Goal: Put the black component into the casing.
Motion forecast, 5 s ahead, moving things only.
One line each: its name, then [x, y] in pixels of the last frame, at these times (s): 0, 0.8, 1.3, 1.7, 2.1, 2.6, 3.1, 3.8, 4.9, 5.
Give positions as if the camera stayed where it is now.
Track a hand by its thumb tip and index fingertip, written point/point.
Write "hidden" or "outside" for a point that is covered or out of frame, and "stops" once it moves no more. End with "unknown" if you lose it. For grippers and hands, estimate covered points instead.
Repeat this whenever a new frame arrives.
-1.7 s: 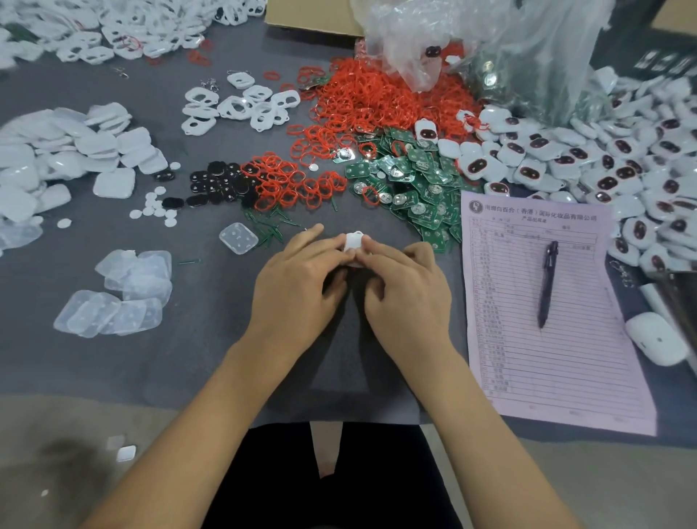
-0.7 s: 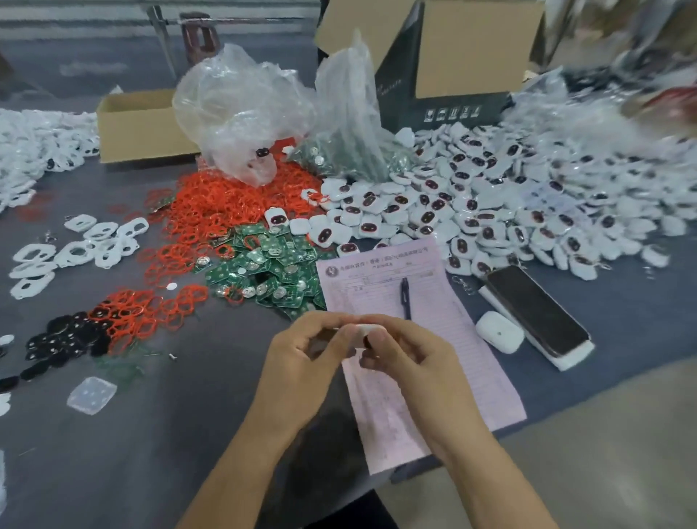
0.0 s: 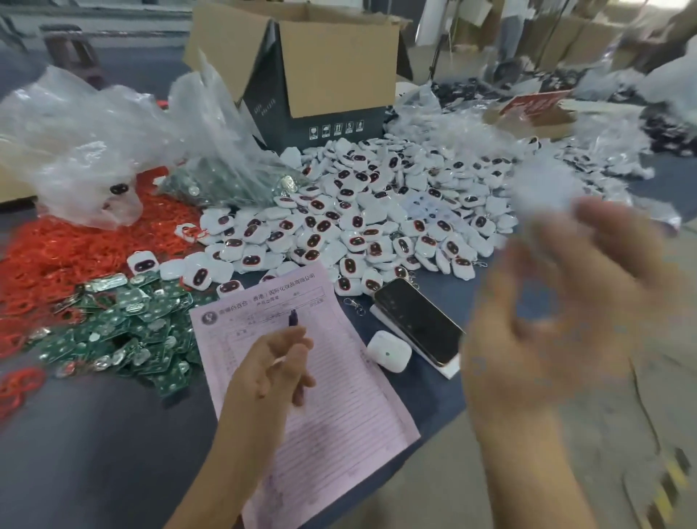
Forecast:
white casing front with holes: hidden hidden hidden hidden hidden hidden hidden outside [91, 520] [90, 520]
left hand: [300, 342]/[310, 334] outside outside outside outside outside outside outside outside/[5, 518] outside
right hand: [470, 249]/[486, 211] [21, 467]/[23, 462] outside outside outside outside outside outside [97, 484]/[70, 496] [71, 486]/[47, 491]

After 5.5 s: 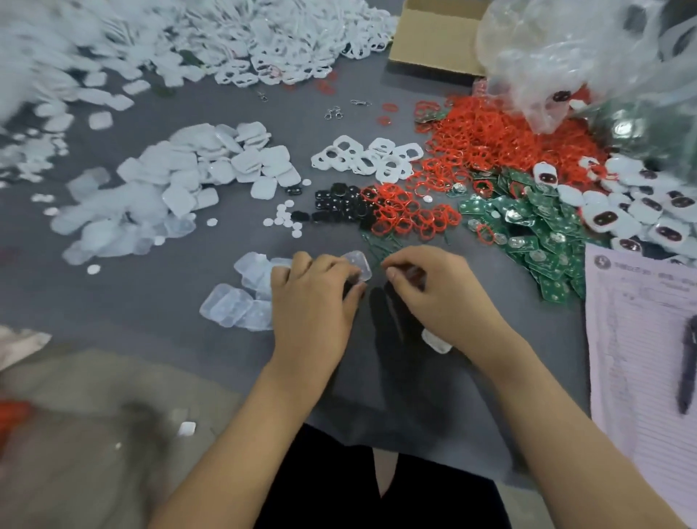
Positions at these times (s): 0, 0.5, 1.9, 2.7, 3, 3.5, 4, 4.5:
black oval component: hidden hidden hidden [438, 225] [525, 303] [512, 315] [515, 314] [516, 297]
small white disc: hidden hidden hidden hidden hidden [475, 292] [515, 309] [490, 295]
left hand: [359, 284]/[354, 274] [312, 229]/[314, 227] [287, 208]/[294, 208] [393, 276]/[394, 284] [436, 296]/[440, 299] [474, 294]/[474, 294] [491, 309]/[503, 305] [410, 265]/[417, 262]
right hand: [392, 270]/[384, 269] [342, 243]/[333, 243] [291, 185]/[295, 187] [437, 233]/[428, 219] [522, 305]/[534, 308] [517, 319]/[517, 311] [524, 313]/[523, 314] [542, 280]/[536, 281]

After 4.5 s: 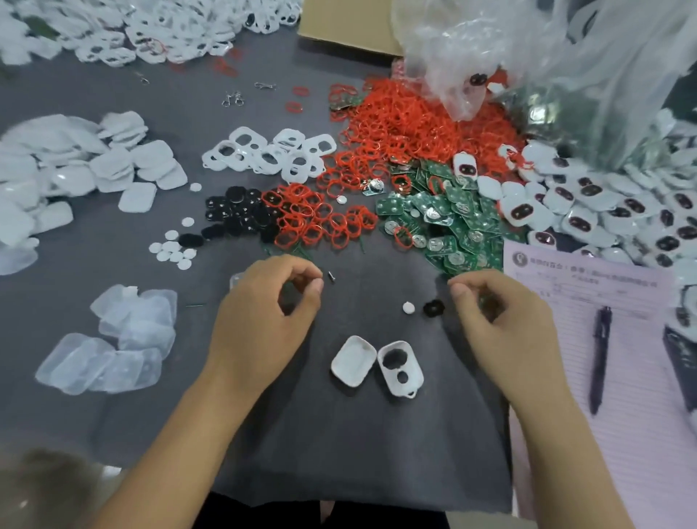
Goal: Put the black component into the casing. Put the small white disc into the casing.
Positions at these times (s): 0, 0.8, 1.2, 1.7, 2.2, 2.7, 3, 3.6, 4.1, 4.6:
black oval component: [433, 309] [428, 326] [423, 335] [424, 336] stops
clear plastic insert: [236, 280] [261, 298] [287, 315] [304, 333] [316, 353] [321, 358] stops
red oval ring: hidden hidden hidden hidden hidden hidden hidden [396, 292] [400, 295] [365, 256]
left hand: [316, 284]/[321, 281] [281, 311]/[267, 289] [292, 324]/[296, 295] [315, 330]/[315, 312] [332, 340]/[332, 330] [353, 233]/[343, 229] [366, 262]/[364, 266] [354, 247]/[357, 231] [415, 301]/[415, 286] [377, 262]/[382, 242]
right hand: [458, 289]/[452, 291] [434, 335]/[436, 330] [431, 339]/[431, 339] [436, 337]/[433, 329] [435, 338]/[431, 331] [437, 334]/[433, 327] [448, 328]/[441, 322] [456, 328]/[448, 319] stops

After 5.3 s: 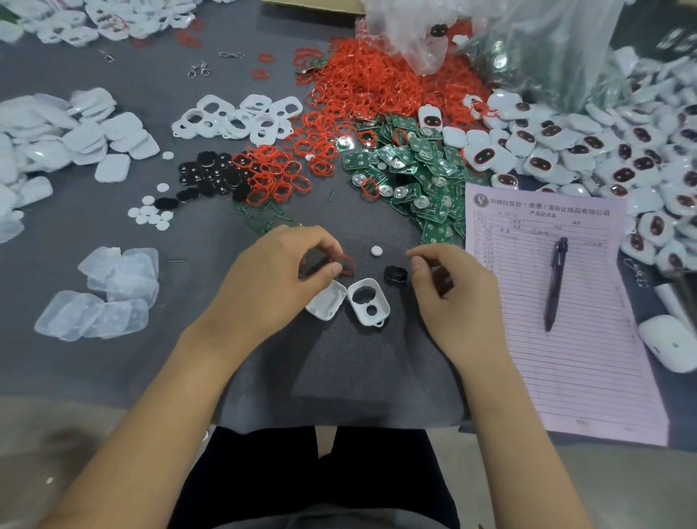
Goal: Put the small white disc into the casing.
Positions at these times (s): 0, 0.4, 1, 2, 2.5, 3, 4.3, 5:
green circuit board: hidden hidden hidden [418, 259] [366, 266] [383, 270] [366, 265] [350, 248]
pink paper form: [555, 308] [555, 308] [555, 308] [548, 323] [518, 334] [528, 321] stops
black pen: [555, 284] [555, 284] [555, 284] [555, 284] [535, 319] [547, 293] [544, 298] [544, 298]
left hand: [338, 269]/[340, 259] [299, 268]/[308, 266] [338, 299]/[327, 272] [322, 271]/[327, 257] [360, 280]/[364, 274] [364, 273]/[373, 283] [346, 247]/[354, 260] [340, 247]/[348, 241]
right hand: [419, 263]/[410, 258] [418, 265]/[409, 256] [403, 277]/[397, 257] [430, 245]/[429, 248] [422, 280]/[424, 264] [451, 287]/[460, 266] [362, 264]/[359, 270] [375, 250]/[357, 254]

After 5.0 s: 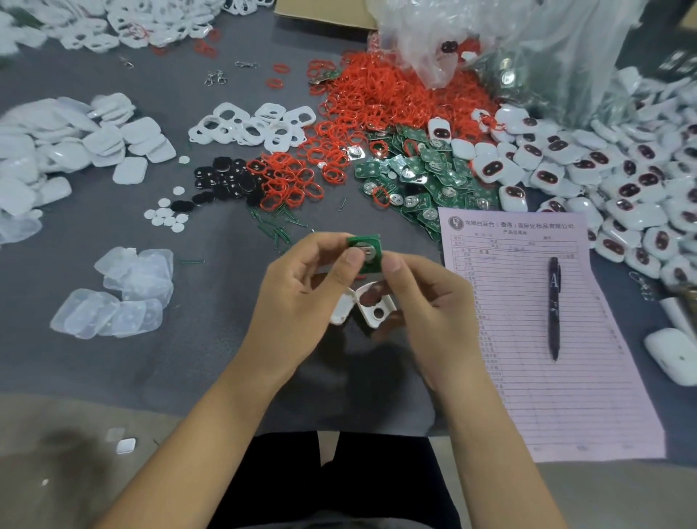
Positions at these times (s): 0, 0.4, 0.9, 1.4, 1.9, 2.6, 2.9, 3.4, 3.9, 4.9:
green circuit board: [365, 254] [339, 290] [310, 327] [284, 340] [279, 342] [275, 330] [259, 324] [264, 336] [266, 347] [253, 329]
left hand: [356, 253]/[363, 247] [327, 290]/[355, 277] [310, 257]/[294, 329] [276, 279]/[274, 344] [275, 280]/[261, 342] [259, 265]/[254, 329] [232, 257]/[238, 323] [243, 268]/[235, 335] [249, 275]/[240, 336] [228, 266]/[232, 324]
right hand: [389, 257]/[371, 260] [347, 289]/[357, 325] [309, 331]/[334, 365] [284, 340]/[274, 367] [282, 346]/[281, 359] [269, 336]/[296, 356] [259, 348]/[258, 343] [265, 350]/[263, 353] [265, 359]/[267, 363] [266, 327]/[258, 344]

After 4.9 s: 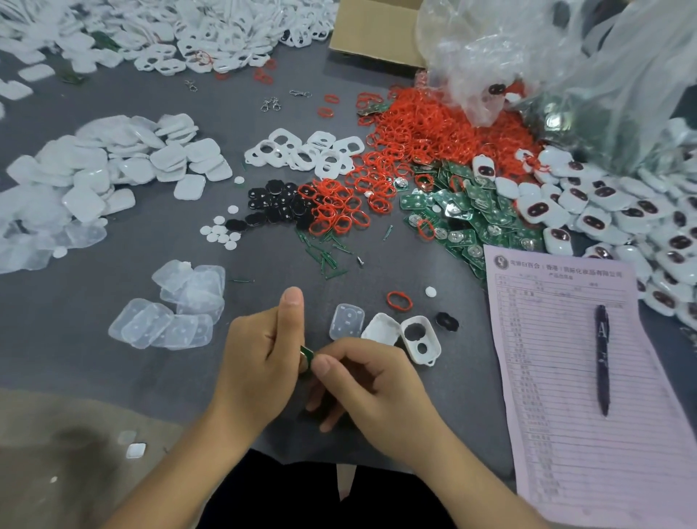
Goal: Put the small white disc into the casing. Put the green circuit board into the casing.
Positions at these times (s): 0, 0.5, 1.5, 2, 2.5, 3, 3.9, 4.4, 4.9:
green circuit board: [306, 357] [313, 343] [301, 353] [300, 344] [299, 335] [304, 350] [313, 356] [306, 361] [303, 366]
left hand: [290, 293]/[284, 349] [287, 285]/[289, 350] [261, 292]/[283, 344] [262, 282]/[287, 339] [268, 271]/[278, 335] [294, 282]/[281, 343] [320, 288]/[293, 344] [319, 290]/[291, 348] [319, 293]/[290, 354]
right hand: [318, 356]/[310, 372] [324, 336]/[313, 352] [308, 339]/[300, 358] [305, 350]/[294, 355] [309, 343]/[305, 343] [301, 371]/[302, 378] [307, 370]/[316, 387] [298, 369]/[318, 386] [295, 374]/[316, 388]

